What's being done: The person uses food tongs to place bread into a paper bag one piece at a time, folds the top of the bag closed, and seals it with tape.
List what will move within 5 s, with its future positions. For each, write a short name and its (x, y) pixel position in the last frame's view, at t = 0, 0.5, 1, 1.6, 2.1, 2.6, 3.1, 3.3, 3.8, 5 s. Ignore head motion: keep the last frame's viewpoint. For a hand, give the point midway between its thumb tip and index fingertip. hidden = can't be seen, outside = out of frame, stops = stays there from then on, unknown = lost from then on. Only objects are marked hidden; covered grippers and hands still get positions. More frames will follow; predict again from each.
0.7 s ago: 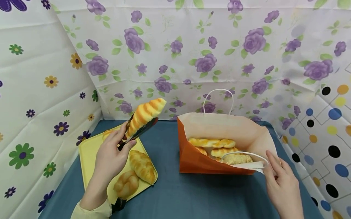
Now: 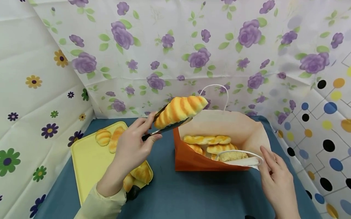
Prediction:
metal food tongs: (163, 124) (174, 122) (186, 117) (202, 126) (215, 134) (221, 138) (220, 146) (219, 146) (219, 145) (126, 129)
large striped croissant: (180, 111) (197, 110) (210, 108) (226, 125) (236, 136) (236, 142) (233, 151) (232, 151) (225, 152) (225, 152)
left hand: (158, 124) (171, 120) (182, 114) (199, 124) (215, 132) (216, 136) (211, 143) (210, 144) (211, 145) (127, 130)

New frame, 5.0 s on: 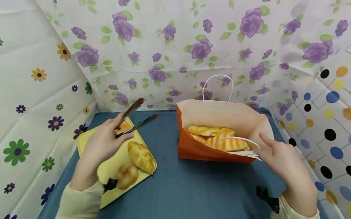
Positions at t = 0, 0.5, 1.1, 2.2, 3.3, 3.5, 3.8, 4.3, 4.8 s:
metal food tongs: (129, 121) (98, 149) (102, 146) (110, 143) (116, 131) stops
left hand: (130, 122) (94, 151) (100, 149) (107, 144) (113, 134) stops

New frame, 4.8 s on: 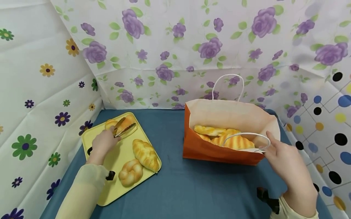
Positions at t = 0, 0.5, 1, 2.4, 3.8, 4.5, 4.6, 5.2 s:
metal food tongs: (120, 130) (119, 131) (116, 135) (118, 142) (140, 131) (153, 124) (160, 121) (190, 113)
triangular pastry: (126, 125) (126, 125) (126, 126) (134, 127) (162, 115) (185, 111) (193, 111) (218, 119)
left hand: (118, 131) (116, 132) (113, 136) (118, 142) (138, 132) (151, 126) (157, 123) (188, 113)

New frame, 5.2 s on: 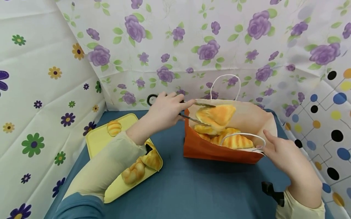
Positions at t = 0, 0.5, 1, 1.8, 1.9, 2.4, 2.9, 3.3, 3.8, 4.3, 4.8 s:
metal food tongs: (190, 112) (191, 117) (190, 116) (189, 118) (187, 118) (156, 130) (131, 145) (108, 137) (105, 139) (107, 138) (110, 139)
triangular pastry: (216, 116) (210, 135) stops
left hand: (188, 112) (188, 114) (187, 117) (187, 116) (185, 116) (157, 130) (128, 145) (109, 140) (104, 140) (107, 141) (110, 142)

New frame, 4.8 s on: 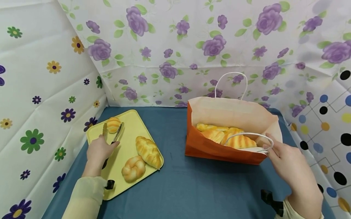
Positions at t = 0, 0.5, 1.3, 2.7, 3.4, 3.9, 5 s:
metal food tongs: (111, 136) (109, 133) (107, 135) (106, 137) (120, 138) (128, 140) (148, 139)
small striped bread roll: (113, 125) (111, 126) (111, 126) (112, 127) (131, 125) (139, 128) (161, 124)
left hand: (111, 139) (109, 135) (106, 137) (103, 137) (119, 138) (126, 140) (146, 138)

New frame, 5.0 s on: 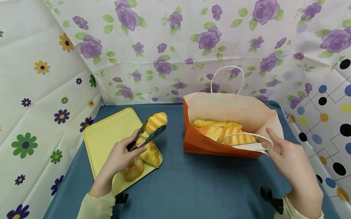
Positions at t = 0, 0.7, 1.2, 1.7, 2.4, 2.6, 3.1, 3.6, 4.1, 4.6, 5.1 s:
metal food tongs: (144, 137) (156, 114) (186, 111) (202, 111) (212, 114) (213, 116) (213, 116) (208, 107) (182, 121) (152, 129) (138, 137)
small striped bread roll: (156, 122) (177, 98) (207, 103) (224, 106) (224, 113) (222, 118) (220, 120) stops
left hand: (143, 137) (157, 113) (182, 113) (201, 110) (209, 115) (209, 118) (209, 119) (207, 109) (179, 122) (150, 130) (135, 139)

